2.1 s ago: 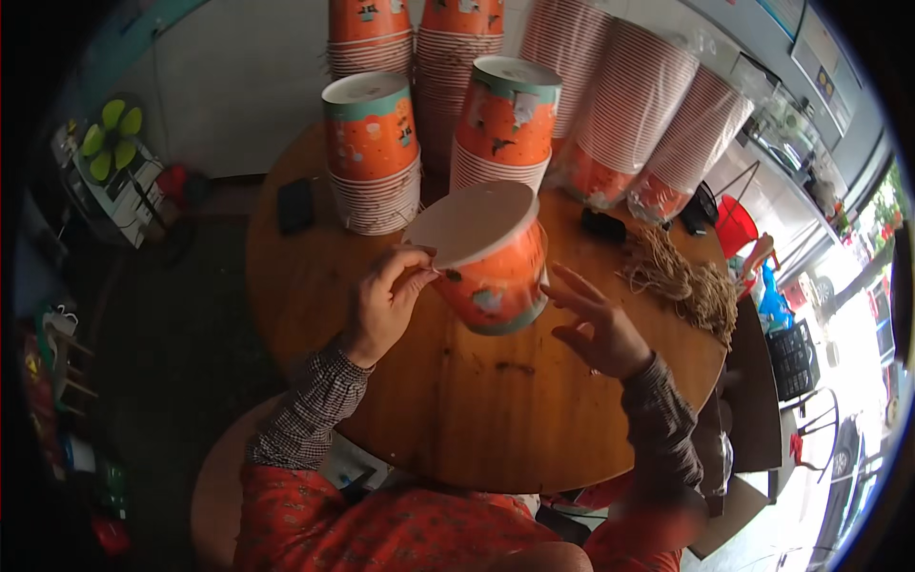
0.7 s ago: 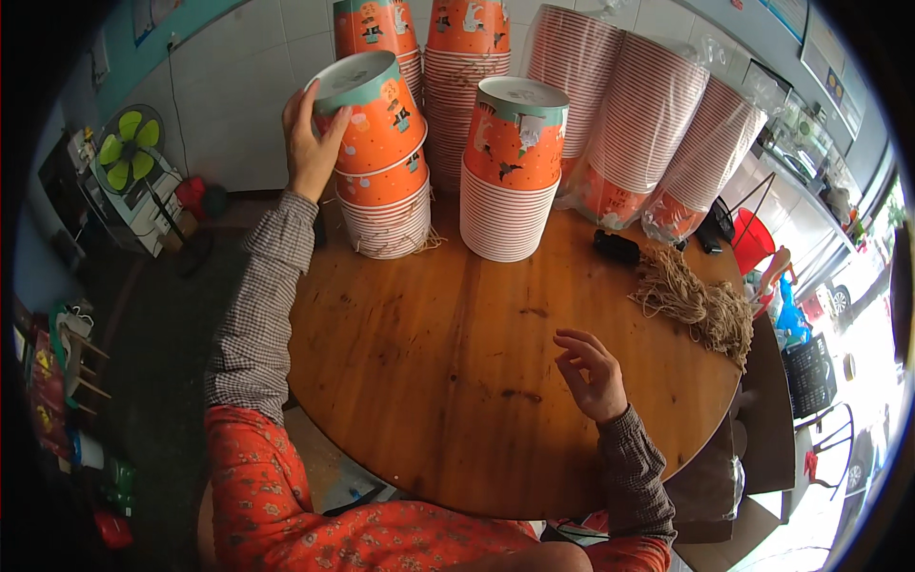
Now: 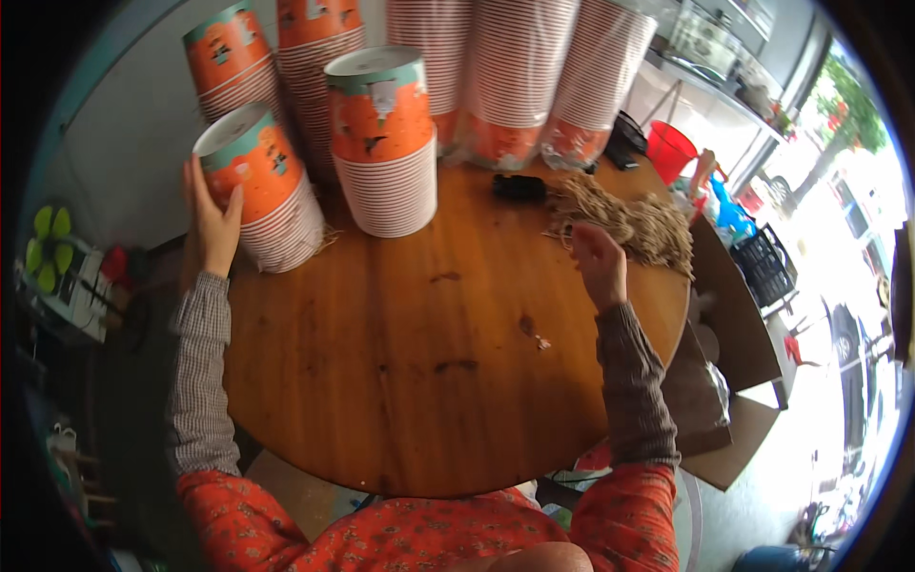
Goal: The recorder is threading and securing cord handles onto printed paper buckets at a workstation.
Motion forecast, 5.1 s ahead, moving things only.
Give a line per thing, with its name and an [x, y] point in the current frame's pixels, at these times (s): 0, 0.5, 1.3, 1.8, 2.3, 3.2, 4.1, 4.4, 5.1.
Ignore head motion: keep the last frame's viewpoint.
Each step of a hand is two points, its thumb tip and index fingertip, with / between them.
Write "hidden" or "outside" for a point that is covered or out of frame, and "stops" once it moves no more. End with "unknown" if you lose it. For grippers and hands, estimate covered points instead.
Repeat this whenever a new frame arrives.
orange printed paper bucket: [380, 106] [380, 106] [376, 88] [377, 64] [491, 280] [427, 302] [406, 282] stops
piece of tan twine cord: hidden hidden hidden hidden hidden hidden [511, 294] [461, 348] [478, 341]
left hand: [236, 181]/[198, 155] [343, 285]/[321, 247] [357, 288]/[330, 248] [395, 211]/[386, 165] [371, 230]/[356, 197] [404, 366]/[386, 308] [409, 360]/[398, 342] [431, 362]/[425, 361] [435, 374]/[434, 369]
right hand: [578, 241]/[575, 231] [423, 96]/[425, 68] [395, 56]/[404, 49] [401, 20]/[406, 15] [549, 228]/[535, 229] [581, 202]/[587, 200] [465, 318]/[462, 310] [446, 365]/[436, 358] [456, 376]/[454, 366]

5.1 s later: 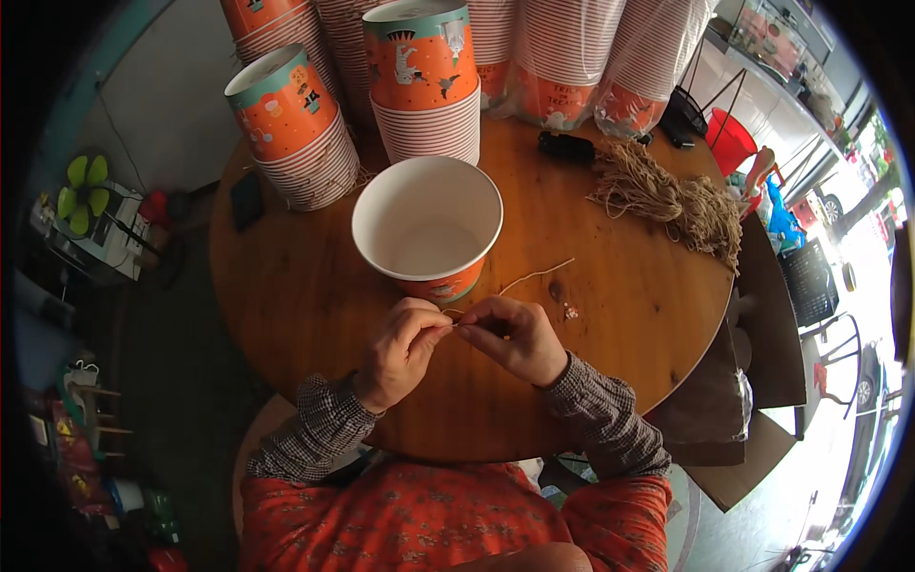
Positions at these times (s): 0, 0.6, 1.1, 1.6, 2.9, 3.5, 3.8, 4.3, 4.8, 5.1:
orange printed paper bucket: [427, 229] [419, 225] [408, 252] [389, 248] [420, 221] [428, 228] [422, 225] [427, 212] [424, 206] [424, 204]
piece of tan twine cord: [496, 296] [493, 294] [481, 307] [478, 311] [492, 299] [504, 290] [503, 291] [492, 302] [484, 295] [484, 294]
left hand: [446, 327]/[443, 320] [380, 248]/[376, 235] [345, 255]/[351, 241] [316, 253]/[329, 244] [387, 222]/[396, 213] [405, 238]/[414, 227] [399, 248]/[413, 240] [393, 258]/[402, 250] [436, 253]/[443, 237] [431, 249]/[431, 237]
right hand: [468, 332]/[468, 320] [473, 325]/[473, 316] [408, 339]/[402, 335] [397, 336]/[392, 332] [422, 320]/[417, 311] [433, 304]/[430, 298] [434, 307]/[430, 295] [425, 330]/[432, 325] [451, 276]/[454, 269] [458, 266]/[458, 266]

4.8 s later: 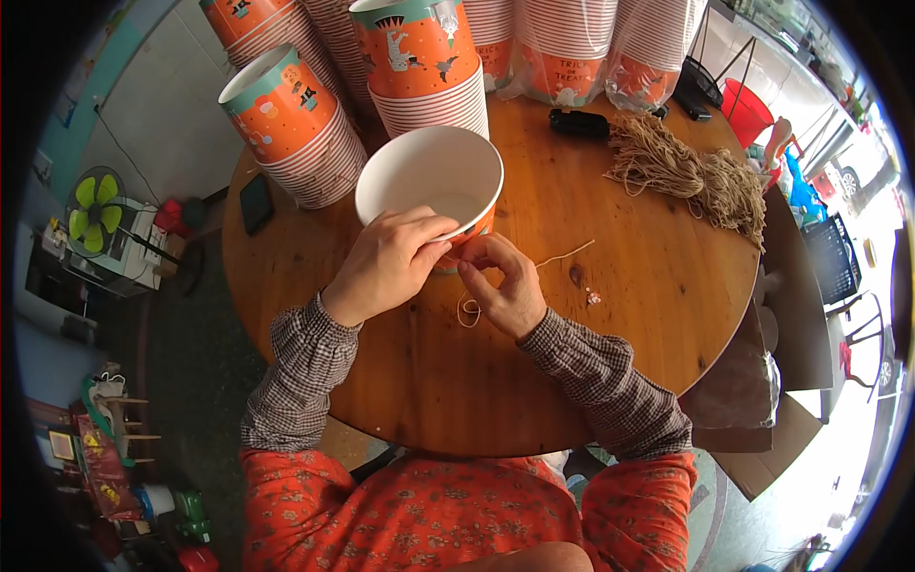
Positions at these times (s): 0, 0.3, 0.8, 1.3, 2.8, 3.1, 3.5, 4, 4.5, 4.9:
orange printed paper bucket: [432, 194] [432, 193] [432, 192] [434, 192] [398, 204] [406, 192] stops
piece of tan twine cord: [500, 283] [500, 282] [504, 279] [505, 278] [499, 230] [514, 208] [513, 211] [488, 187] [479, 227] [485, 214]
left hand: [446, 243]/[452, 226] [441, 239]/[440, 227] [449, 234]/[450, 227] [452, 232]/[450, 228] [456, 177]/[456, 166] [478, 199]/[481, 174] [480, 192]/[486, 186] [481, 193]/[483, 192] [470, 182]/[471, 184] [476, 193]/[472, 189]
right hand: [464, 265]/[467, 258] [471, 255]/[471, 254] [477, 244]/[477, 246] [480, 239]/[480, 241] [471, 188]/[469, 181] [487, 172]/[484, 169] [499, 178]/[494, 166] [498, 184]/[492, 169] [501, 172]/[503, 163] [504, 166]/[503, 156]

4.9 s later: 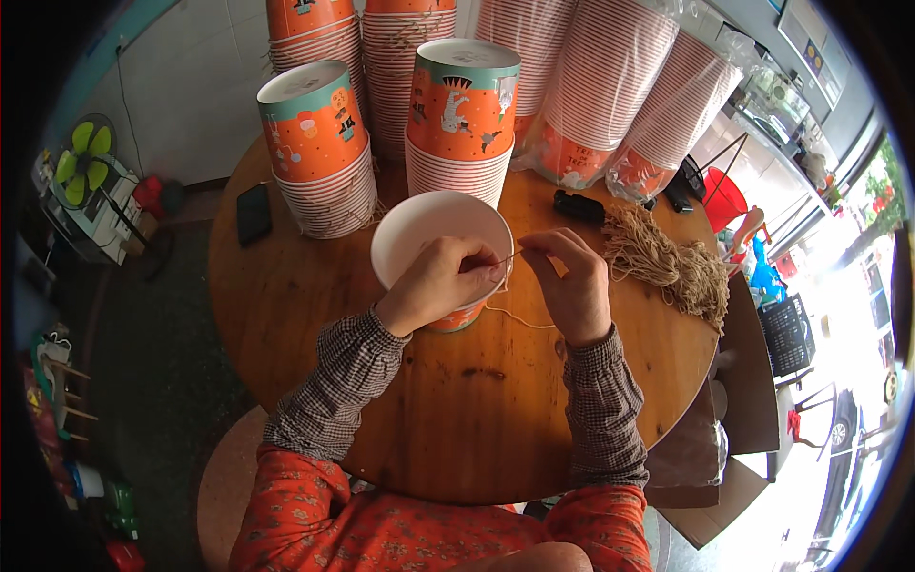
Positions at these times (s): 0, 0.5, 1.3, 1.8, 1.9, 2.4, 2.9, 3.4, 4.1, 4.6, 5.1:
left hand: [498, 268]/[493, 263] [497, 255]/[495, 259] [503, 268]/[506, 270] [496, 249]/[505, 251] [495, 250]/[504, 249] [497, 256]/[494, 248] [490, 257]/[492, 252] [481, 239]/[495, 243] [483, 239]/[483, 243] [481, 246]/[478, 243] [504, 263]/[504, 258]
right hand: [531, 251]/[531, 241] [517, 277]/[520, 267] [509, 257]/[509, 256] [503, 260]/[502, 255] [504, 261]/[503, 256] [506, 261]/[507, 258] [507, 261]/[508, 256] [500, 256]/[504, 244] [505, 256]/[506, 250] [515, 255]/[516, 250] [521, 256]/[523, 252]

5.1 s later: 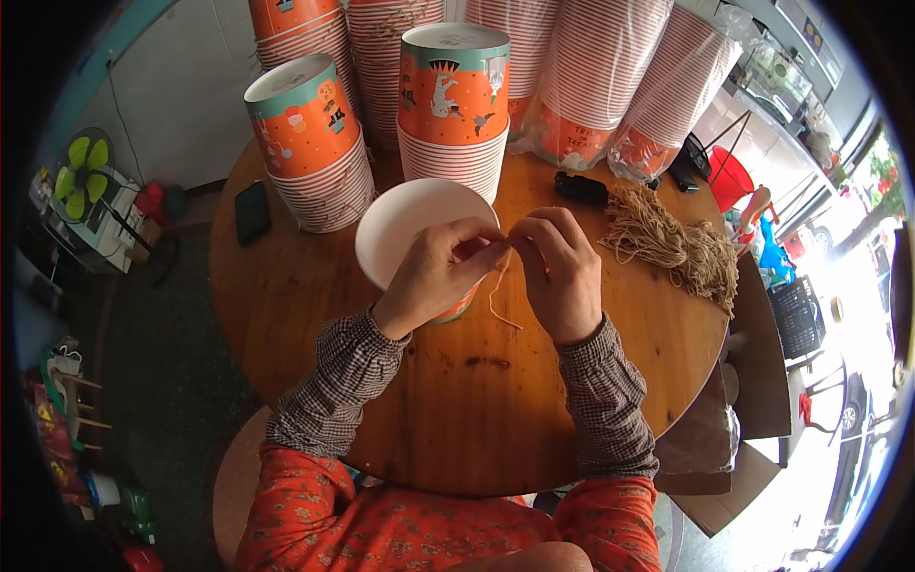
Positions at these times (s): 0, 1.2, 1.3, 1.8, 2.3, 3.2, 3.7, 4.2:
orange printed paper bucket: [427, 245] [427, 245] [427, 245] [442, 242] [507, 241] [476, 283] [482, 284] [491, 261]
piece of tan twine cord: [502, 275] [508, 280] [521, 274] [580, 234] [565, 217] [581, 206] [601, 231] [587, 292]
left hand: [502, 248]/[502, 243] [492, 243]/[491, 240] [491, 249]/[492, 243] [490, 273]/[485, 273] [450, 261]/[458, 266] [421, 241]/[423, 235] [428, 231]/[431, 223] [567, 324]/[583, 295]
right hand: [519, 240]/[521, 235] [512, 250]/[513, 250] [515, 246]/[514, 248] [614, 222]/[603, 231] [623, 219]/[604, 210] [676, 219]/[673, 198] [712, 256]/[710, 228] [668, 257]/[665, 234]

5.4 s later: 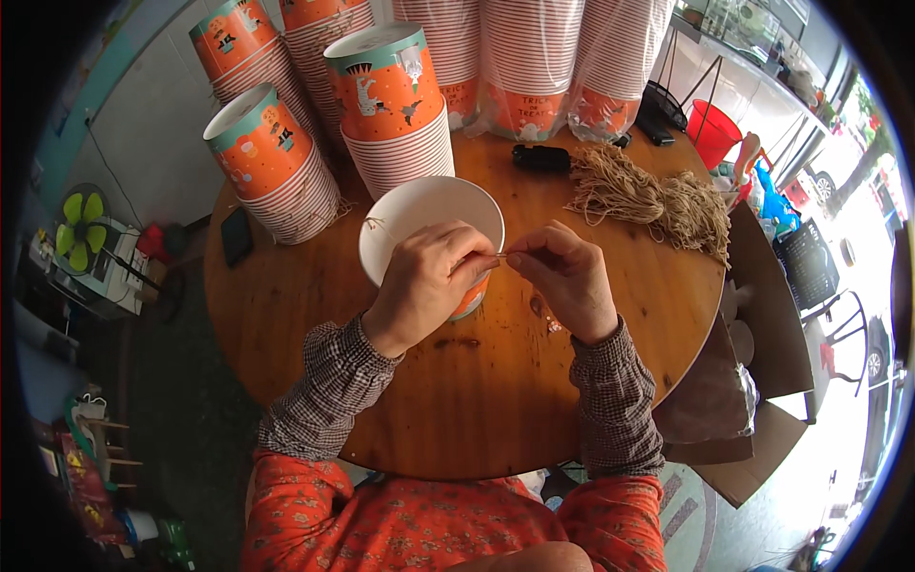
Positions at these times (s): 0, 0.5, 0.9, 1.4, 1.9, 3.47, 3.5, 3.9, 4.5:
orange printed paper bucket: [432, 243] [429, 243] [438, 252] [439, 258] [424, 255] [427, 259] [427, 258] [420, 245] [416, 256]
piece of tan twine cord: [503, 255] [486, 193] [469, 183] [470, 194] [410, 191] [442, 185] [442, 185] [460, 183] [455, 204]
left hand: [492, 259]/[484, 249] [458, 272]/[450, 259] [423, 274]/[434, 238] [418, 271]/[423, 249] [429, 287]/[435, 256] [456, 298]/[462, 263] [457, 298]/[464, 262] [441, 283]/[457, 261] [456, 264]/[466, 232]
right hand: [515, 258]/[514, 254] [573, 222]/[569, 218] [480, 271]/[481, 270] [459, 301]/[462, 290] [450, 316]/[452, 297] [483, 278]/[490, 269] [483, 279]/[489, 269] [470, 288]/[473, 275] [483, 280]/[487, 262]

